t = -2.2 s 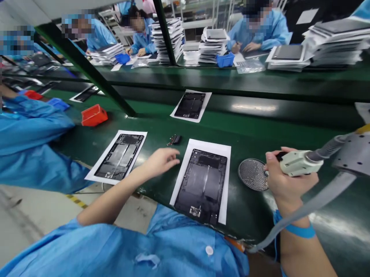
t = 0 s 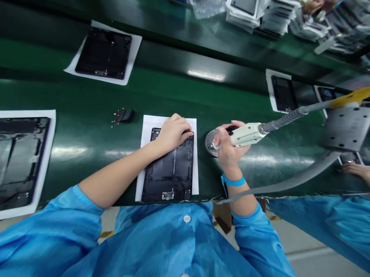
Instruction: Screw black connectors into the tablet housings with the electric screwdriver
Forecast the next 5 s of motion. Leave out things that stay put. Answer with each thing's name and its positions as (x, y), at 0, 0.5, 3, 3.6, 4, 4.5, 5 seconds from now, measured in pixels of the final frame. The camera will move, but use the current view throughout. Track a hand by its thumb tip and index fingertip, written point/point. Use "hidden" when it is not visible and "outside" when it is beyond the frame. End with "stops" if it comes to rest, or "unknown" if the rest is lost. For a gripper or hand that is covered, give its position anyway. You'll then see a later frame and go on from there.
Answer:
white electric screwdriver: (245, 135) (242, 134) (212, 126) (221, 116) (219, 115) (228, 116) (260, 119)
right hand: (221, 129)/(231, 124) (219, 129)/(228, 124) (200, 111)/(216, 106) (198, 112)/(209, 108) (195, 112)/(207, 109) (206, 109)/(217, 107) (240, 112)/(249, 111)

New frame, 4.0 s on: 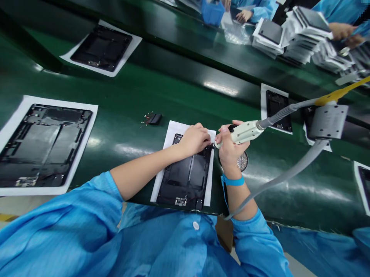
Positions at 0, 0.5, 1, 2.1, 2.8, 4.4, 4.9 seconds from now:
white electric screwdriver: (245, 132) (253, 135) (283, 142) (245, 130) (225, 130) (263, 150) (265, 147)
left hand: (210, 142)/(207, 143) (207, 140)/(204, 143) (209, 141)/(207, 143) (207, 140)/(206, 144) (204, 137)/(205, 140) unknown
right hand: (223, 126)/(232, 124) (235, 126)/(243, 124) (263, 132)/(272, 132) (223, 123)/(231, 121) (206, 123)/(214, 118) (245, 144)/(250, 139) (254, 142)/(256, 138)

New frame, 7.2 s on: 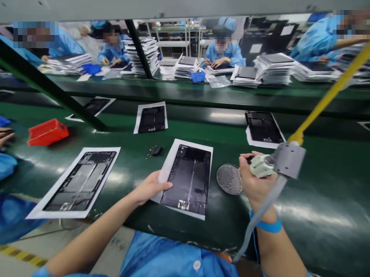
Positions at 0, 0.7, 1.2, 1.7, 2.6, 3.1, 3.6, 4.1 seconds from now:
black tablet housing on white sheet: (152, 119) (148, 119) (143, 114) (136, 117) stops
black tablet housing on white sheet: (188, 178) (189, 186) stops
left hand: (175, 185)/(176, 176) (148, 127)/(142, 126) (145, 126)/(141, 123) (159, 155)/(160, 151) (148, 155)/(151, 154) (207, 157)/(207, 159) (208, 157)/(206, 158) (210, 157)/(208, 158)

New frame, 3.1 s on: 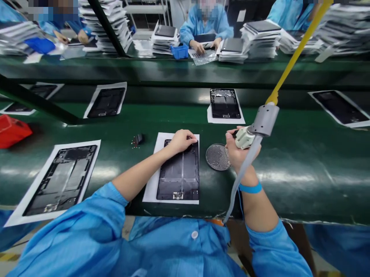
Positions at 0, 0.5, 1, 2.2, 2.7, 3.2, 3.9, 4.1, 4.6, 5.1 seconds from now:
white electric screwdriver: (244, 138) (248, 137) (245, 148) (220, 117) (213, 122) (255, 135) (255, 138) (255, 136) (214, 117) (209, 120)
right hand: (227, 137)/(235, 131) (227, 136)/(236, 131) (224, 144)/(236, 138) (203, 120)/(212, 110) (196, 121)/(205, 116) (232, 130)/(244, 125) (234, 132)/(246, 131) (235, 131)/(247, 129) (197, 116)/(207, 113) (192, 119)/(202, 117)

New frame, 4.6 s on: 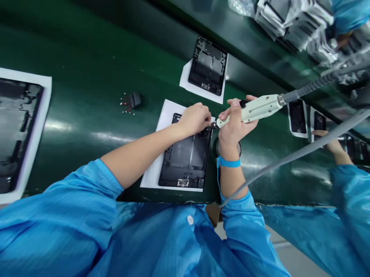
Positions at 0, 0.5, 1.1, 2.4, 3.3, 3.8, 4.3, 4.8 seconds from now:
white electric screwdriver: (258, 109) (249, 110) (267, 117) (259, 116) (263, 116) (263, 117) (259, 115) (252, 113)
left hand: (206, 122)/(207, 124) (205, 120)/(207, 123) (211, 132)/(211, 131) (201, 119)/(216, 117) (207, 130)/(210, 132) (208, 132)/(208, 133) (200, 125)/(213, 126) (198, 121)/(213, 123)
right hand: (239, 99)/(244, 98) (229, 101)/(236, 101) (247, 105)/(256, 104) (239, 105)/(250, 103) (243, 104)/(252, 104) (243, 103)/(250, 103) (239, 103)/(247, 103) (233, 103)/(242, 102)

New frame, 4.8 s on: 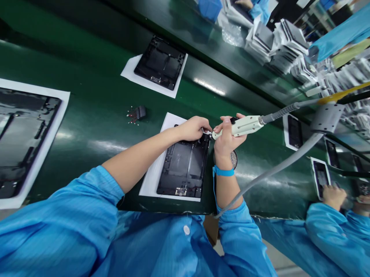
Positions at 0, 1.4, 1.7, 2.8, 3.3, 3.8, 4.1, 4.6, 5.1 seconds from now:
white electric screwdriver: (245, 126) (254, 147) (234, 150) (235, 151) (244, 156) (237, 153) (241, 157) (244, 151) (252, 151)
black tablet housing on white sheet: (183, 162) (183, 162) (190, 166) (220, 81) (254, 83) stops
black tablet housing on white sheet: (160, 62) (160, 62) (160, 62) (160, 62) (160, 62) (152, 35) (180, 27) hidden (196, 168)
left hand: (197, 132)/(211, 135) (148, 137)/(146, 130) (166, 173)/(146, 173) (171, 75)/(169, 67) (92, 50)/(72, 40) (100, 24)/(93, 33) unknown
right hand: (228, 118)/(236, 116) (238, 141)/(239, 139) (222, 148)/(225, 144) (223, 147)/(228, 141) (227, 150)/(231, 146) (224, 149)/(228, 144) (227, 152)/(230, 147) (231, 147)/(236, 142) (235, 144)/(240, 142)

